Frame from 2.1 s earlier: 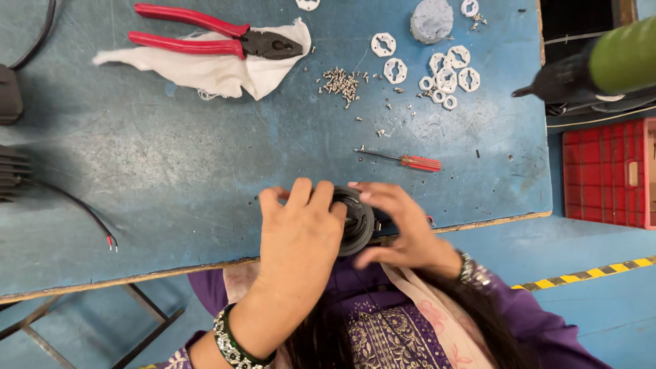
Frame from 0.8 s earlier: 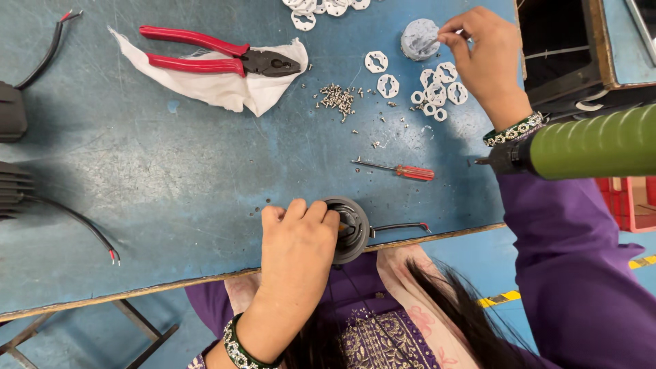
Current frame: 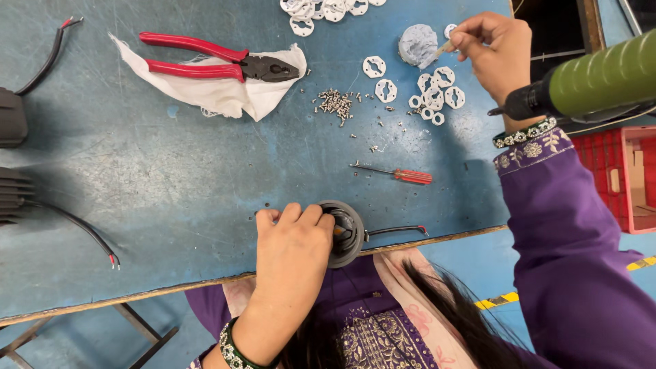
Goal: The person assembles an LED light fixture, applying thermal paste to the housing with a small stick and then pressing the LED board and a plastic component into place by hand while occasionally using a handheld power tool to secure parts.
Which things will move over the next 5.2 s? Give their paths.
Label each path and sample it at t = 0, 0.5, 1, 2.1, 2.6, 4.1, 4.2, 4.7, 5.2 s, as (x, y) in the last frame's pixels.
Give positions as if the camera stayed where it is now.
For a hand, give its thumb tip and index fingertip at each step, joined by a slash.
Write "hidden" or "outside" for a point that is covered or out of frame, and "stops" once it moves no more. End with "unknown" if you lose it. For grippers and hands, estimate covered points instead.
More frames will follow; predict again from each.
round dark grey light housing with cable: (341, 234) (341, 234) (329, 226) (334, 235) stops
small paste applicator stick: (436, 53) (442, 46) (372, 187) (326, 225) (323, 227) (334, 244) (336, 244) (339, 247) (340, 251)
left hand: (320, 234)/(324, 229) (329, 236)/(325, 237) (325, 228)/(320, 220) (319, 255)/(310, 240) (310, 256)/(311, 245) (317, 259)/(319, 255) (317, 260)/(320, 257) (319, 264)/(323, 255) (322, 268)/(326, 258)
right hand: (456, 32)/(452, 31) (464, 36)/(459, 28) (395, 168)/(380, 165) (336, 223)/(330, 213) (335, 222)/(327, 214) (365, 239)/(350, 242) (370, 241)/(350, 244) (370, 251)/(351, 252) (370, 267)/(352, 258)

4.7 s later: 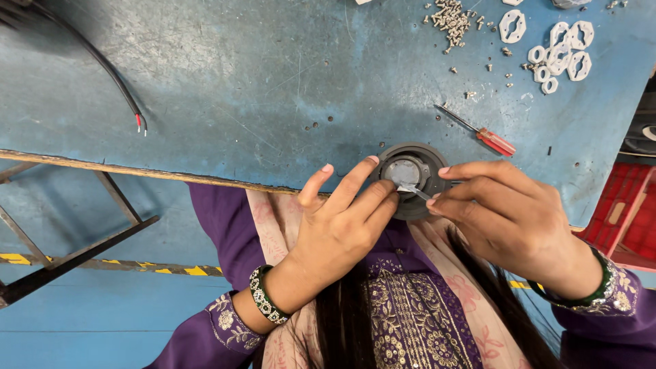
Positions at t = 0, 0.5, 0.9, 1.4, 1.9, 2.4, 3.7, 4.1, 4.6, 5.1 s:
small paste applicator stick: (420, 194) (422, 198) (424, 203) (430, 189) (426, 193) (417, 199) (434, 180) (494, 106) (568, 16) hidden
left hand: (384, 204)/(390, 196) (385, 209)/(391, 201) (384, 212)/(391, 202) (385, 210)/(392, 202) (385, 210)/(392, 203) (383, 211)/(390, 203) (386, 212)/(392, 206) (387, 208)/(396, 199) (384, 204)/(399, 182) (383, 197)/(393, 180)
right hand: (454, 209)/(439, 204) (453, 226)/(438, 211) (453, 231)/(442, 218) (459, 192)/(464, 185) (454, 195)/(458, 185) (445, 198)/(447, 191) (461, 184)/(464, 179) (510, 153)/(519, 150) (598, 15)/(606, 21) (607, 19)/(607, 11)

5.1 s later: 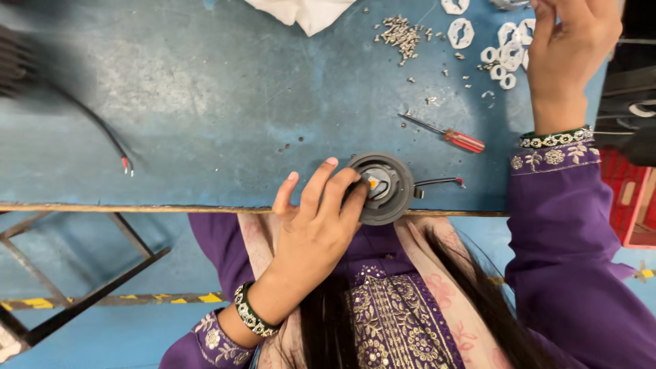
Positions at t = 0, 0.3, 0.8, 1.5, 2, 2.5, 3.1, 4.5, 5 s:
small square LED board: (372, 183) (374, 185) (374, 189) (373, 189) (377, 193) (382, 192) (383, 191) (380, 192) (376, 192)
left hand: (352, 202)/(359, 185) (356, 202)/(363, 188) (359, 201)/(364, 190) (354, 204)/(360, 190) (360, 210)/(365, 203) (367, 224)/(367, 204) (370, 226)/(369, 201) (370, 229)/(370, 204) (367, 209)/(355, 191)
right hand: (546, 9)/(543, 2) (529, 45)/(554, 10) (464, 128)/(479, 114) (403, 225)/(395, 186) (405, 227)/(406, 194) (403, 214)/(409, 184) (401, 216)/(410, 184) (401, 217)/(407, 187) (386, 224)/(410, 187)

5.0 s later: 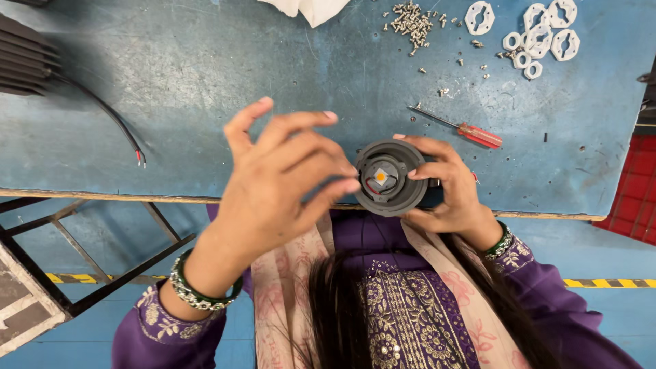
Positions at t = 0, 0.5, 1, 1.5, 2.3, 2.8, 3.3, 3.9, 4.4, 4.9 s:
red-handled screwdriver: (462, 129) (462, 129) (462, 129) (504, 144) (516, 84) (525, 129) (517, 134) (491, 134) (501, 128) (500, 127)
white plastic LED holder: (480, 17) (480, 17) (480, 17) (480, 17) (480, 17) (480, 17) (480, 17) (474, 38) (348, 101) (342, 93)
left hand: (361, 191)/(350, 173) (383, 231)/(384, 187) (366, 227)/(365, 193) (365, 224)/(365, 194) (364, 224)/(366, 189) (364, 219)/(369, 184) (416, 147)/(424, 102) (467, 34)/(484, 17) (339, 112)/(346, 83) (340, 113)/(333, 81)
right hand: (392, 209)/(415, 171) (389, 207)/(413, 174) (457, 152)/(480, 123) (508, 160)/(525, 148) (545, 89)/(556, 85) (599, 140)/(581, 123) (533, 142)/(552, 138) (501, 141)/(517, 135) (503, 136)/(517, 137) (473, 150)/(485, 143)

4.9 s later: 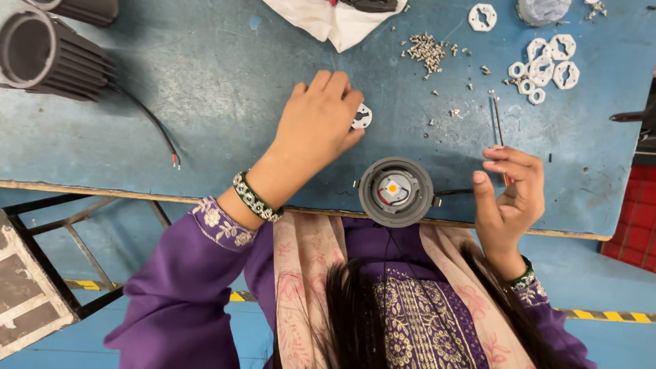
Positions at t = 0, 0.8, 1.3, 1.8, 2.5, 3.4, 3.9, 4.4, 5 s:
round dark grey light housing with cable: (396, 192) (407, 190) (408, 193) (402, 196) (405, 200) stops
white plastic LED holder: (361, 116) hidden hidden (397, 191) stops
left hand: (358, 133)/(353, 106) (395, 174)/(386, 174) (392, 180)/(383, 184) (380, 228)/(378, 199) (380, 238)/(376, 201) (377, 219)/(379, 205) (373, 220)/(376, 204) (373, 214)/(379, 206) (376, 218)/(379, 214)
right hand: (478, 170)/(489, 164) (423, 233)/(452, 186) (421, 239)/(444, 190) (410, 247)/(444, 189) (391, 231)/(419, 173) (391, 233)/(421, 177) (392, 234)/(419, 173) (393, 237)/(418, 176) (395, 238)/(421, 177)

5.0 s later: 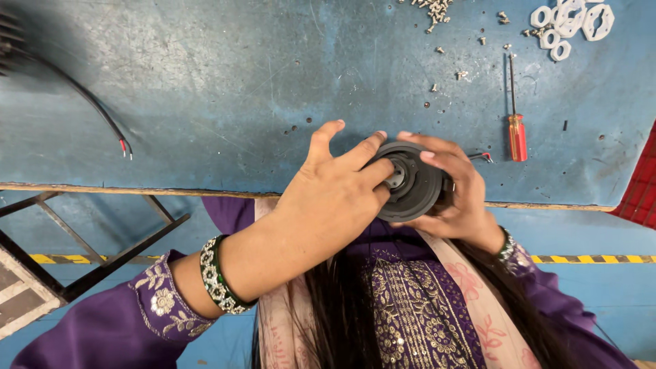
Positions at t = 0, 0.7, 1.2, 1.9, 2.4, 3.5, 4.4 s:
right hand: (392, 221)/(426, 154) (495, 153)/(532, 122) (378, 207)/(414, 157) (376, 211)/(416, 158) (375, 206)/(410, 148) (386, 215)/(416, 153) (388, 216)/(418, 150)

